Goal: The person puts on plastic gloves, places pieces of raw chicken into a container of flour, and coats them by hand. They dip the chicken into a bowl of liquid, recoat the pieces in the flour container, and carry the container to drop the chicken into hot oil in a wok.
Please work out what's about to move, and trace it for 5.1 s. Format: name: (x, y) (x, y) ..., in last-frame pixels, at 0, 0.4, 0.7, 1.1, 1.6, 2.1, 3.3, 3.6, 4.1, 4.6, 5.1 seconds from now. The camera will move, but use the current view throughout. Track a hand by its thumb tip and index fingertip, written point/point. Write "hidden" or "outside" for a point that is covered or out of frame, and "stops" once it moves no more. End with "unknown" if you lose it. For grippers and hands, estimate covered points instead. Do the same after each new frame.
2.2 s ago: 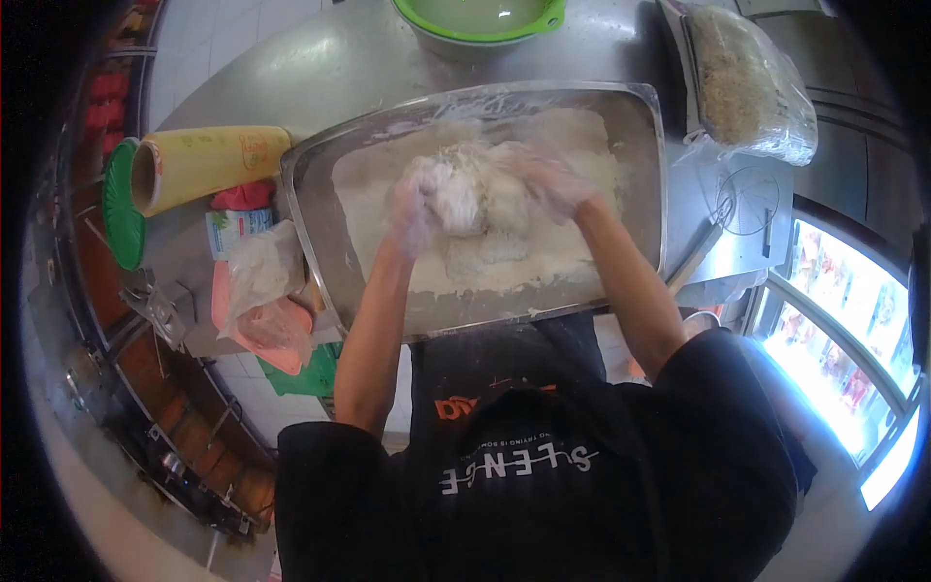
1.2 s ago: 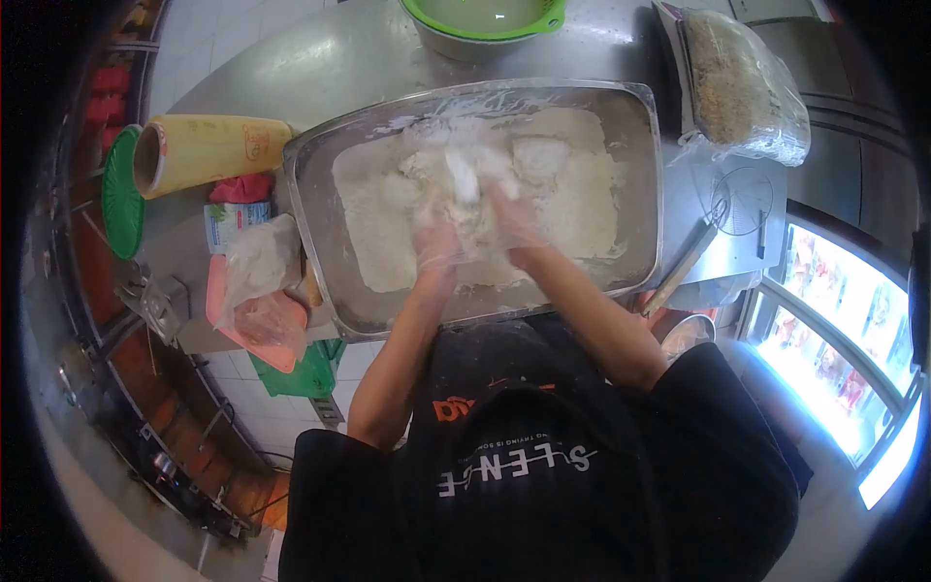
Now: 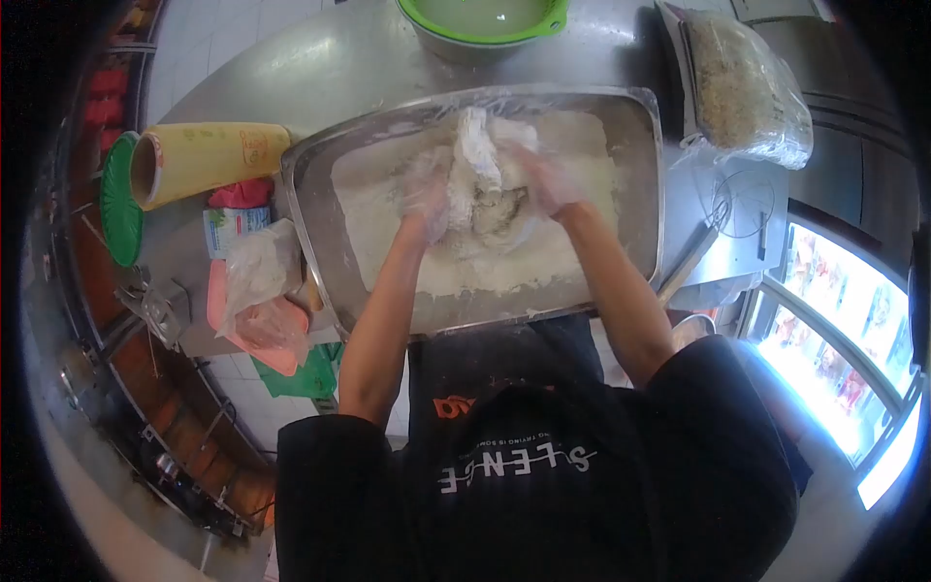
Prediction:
left hand: (437, 155)/(442, 154) (456, 184)/(467, 187) (449, 170)/(417, 161) (433, 151)/(451, 142) (472, 194)/(471, 192) (477, 137)/(452, 134) (450, 235)/(461, 220) (483, 209)/(477, 215) (464, 146)/(451, 158) (491, 205)/(475, 187) (328, 246)/(301, 248)
right hand: (507, 163)/(508, 144) (471, 185)/(484, 169) (545, 161)/(551, 146) (534, 149)/(510, 136) (499, 203)/(500, 190) (536, 131)/(544, 130) (557, 202)/(534, 209) (491, 213)/(485, 218) (498, 154)/(539, 143) (561, 233)/(555, 171) (651, 215)/(672, 185)

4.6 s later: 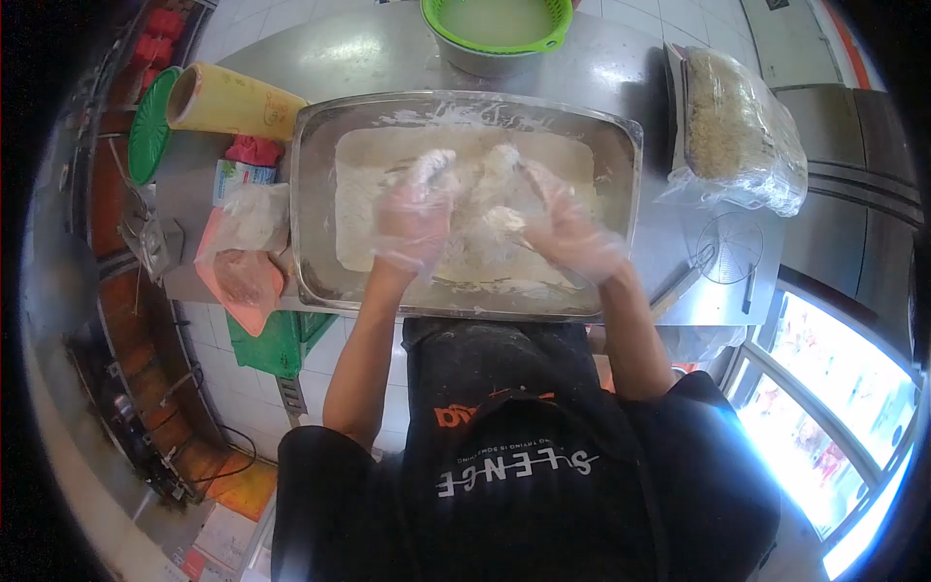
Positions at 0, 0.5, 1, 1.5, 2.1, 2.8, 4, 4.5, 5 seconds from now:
metal tray of flour: (465, 205) (462, 206) (438, 267) (262, 392) (213, 453) (178, 458) (183, 471) stops
flour-coated chicken piece: hidden (302, 274) (302, 274) (302, 274) (302, 274) (302, 274) (302, 274) (302, 274) (185, 471)
left hand: (451, 175)/(444, 162) (314, 205)/(291, 202) (290, 346)/(294, 342) (220, 470)/(225, 460) (227, 516)/(233, 514) (185, 499)/(190, 497) (168, 495)/(166, 496) (196, 503)/(201, 505) (198, 506)/(203, 507)
right hand: (515, 214)/(522, 162) (612, 216)/(635, 188) (470, 225)/(491, 204) (210, 403)/(214, 381) (166, 432)/(166, 417) (149, 459)/(150, 449) (189, 488)/(190, 482) (188, 495)/(191, 490) (184, 472)/(184, 469)

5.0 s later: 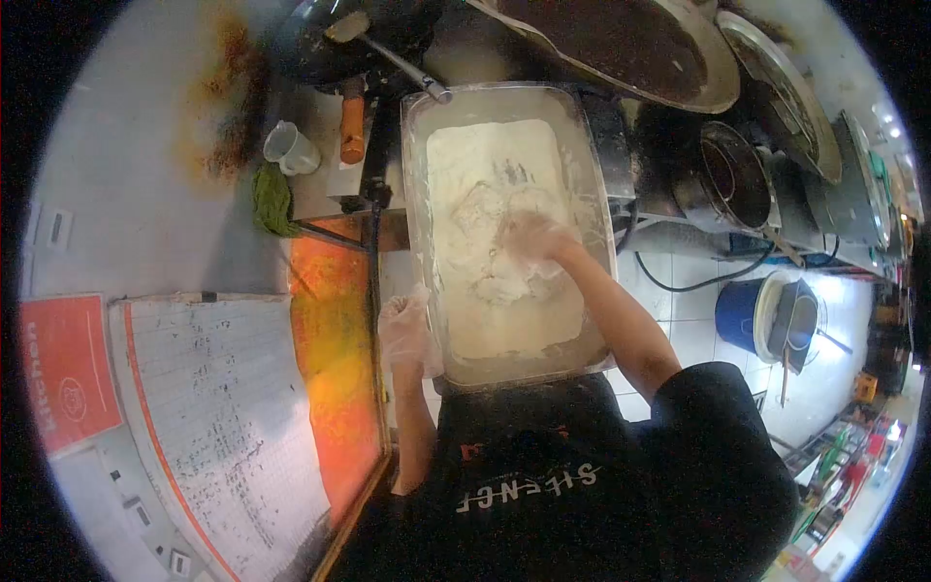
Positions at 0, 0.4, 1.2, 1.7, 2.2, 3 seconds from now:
metal tray of flour: (506, 237) (501, 208) stops
flour-coated chicken piece: (512, 237) (511, 238) (533, 220) (521, 234) (529, 210) (619, 26)
flour-coated chicken piece: (477, 212) (477, 212) (479, 195) (487, 222) (447, 218) (458, 226)
left hand: (422, 289)/(420, 310) (450, 218)/(435, 199) (481, 234)/(475, 215) (472, 244)/(469, 222) (465, 233)/(454, 224) (466, 254)/(464, 239)
right hand: (512, 236)/(512, 228) (524, 244)/(530, 239) (524, 220)/(531, 209) (522, 236)/(498, 219) (551, 204)/(551, 200) (623, 11)/(622, 10)

